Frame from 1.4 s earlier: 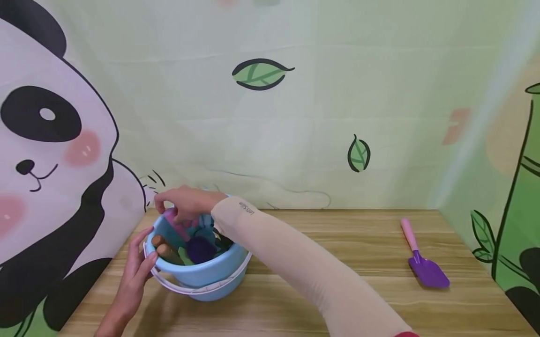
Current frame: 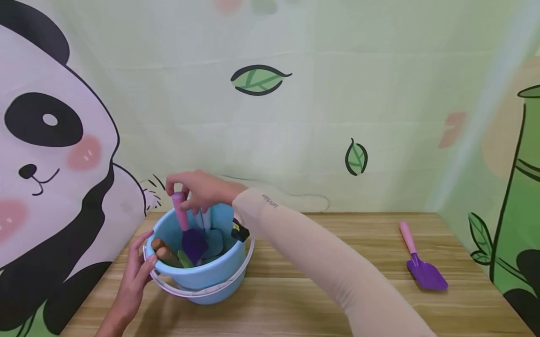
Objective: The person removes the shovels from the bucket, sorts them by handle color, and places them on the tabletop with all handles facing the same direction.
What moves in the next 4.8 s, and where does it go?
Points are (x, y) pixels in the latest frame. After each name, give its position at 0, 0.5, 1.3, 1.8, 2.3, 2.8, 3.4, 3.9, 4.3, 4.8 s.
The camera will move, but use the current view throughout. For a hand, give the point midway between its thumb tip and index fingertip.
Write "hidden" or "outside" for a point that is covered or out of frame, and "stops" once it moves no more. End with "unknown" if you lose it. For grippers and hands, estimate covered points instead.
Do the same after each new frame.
purple shovel with pink handle: (186, 229) (185, 221) (196, 192) (212, 184) (228, 172) (255, 166) (285, 169) (305, 172) (319, 173) (336, 178)
right hand: (180, 201) (180, 190) (194, 159) (211, 151) (227, 139) (252, 134) (281, 139) (299, 143) (310, 144) (326, 148)

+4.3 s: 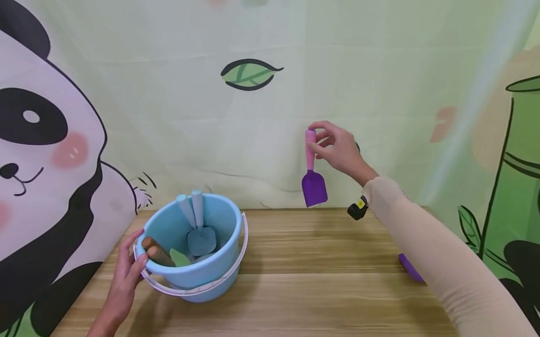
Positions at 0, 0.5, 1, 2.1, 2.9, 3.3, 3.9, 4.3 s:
purple shovel with pink handle: (311, 169) (329, 174) (346, 181) (369, 203) (374, 215) (376, 221) (378, 229) (379, 237)
right hand: (302, 140) (318, 144) (335, 151) (355, 170) (359, 182) (360, 186) (360, 193) (360, 201)

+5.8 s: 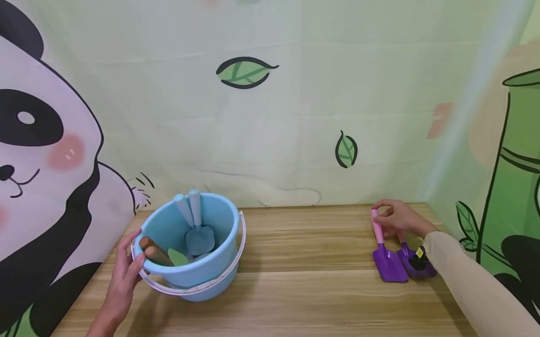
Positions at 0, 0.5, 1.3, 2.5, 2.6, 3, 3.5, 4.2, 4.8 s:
right hand: (361, 211) (361, 214) (361, 216) (365, 210) (366, 209) (366, 206) (364, 202) (363, 193) (360, 189)

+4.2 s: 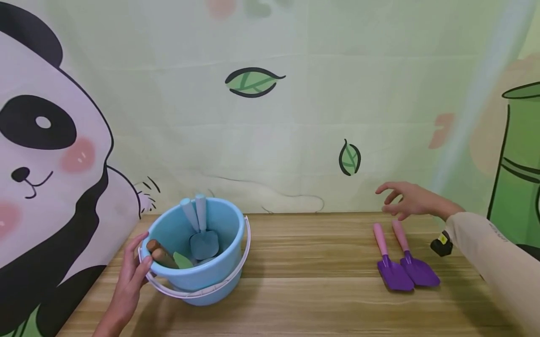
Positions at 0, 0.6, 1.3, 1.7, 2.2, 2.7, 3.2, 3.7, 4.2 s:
right hand: (366, 200) (364, 196) (354, 189) (346, 186) (341, 183) (335, 181) (322, 179) (305, 176) (283, 169)

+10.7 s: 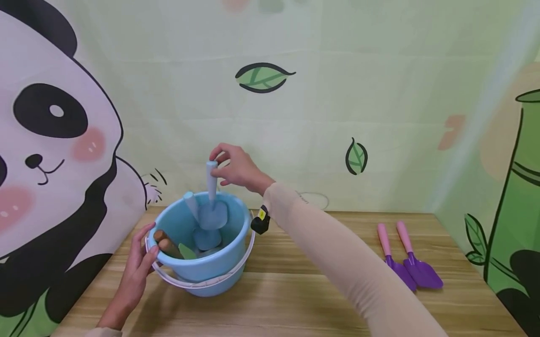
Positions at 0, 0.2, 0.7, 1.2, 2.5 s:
light blue shovel: (212, 198) (212, 192) (214, 178) (218, 173) (267, 156)
right hand: (212, 166) (213, 160) (216, 145) (220, 139) (267, 124)

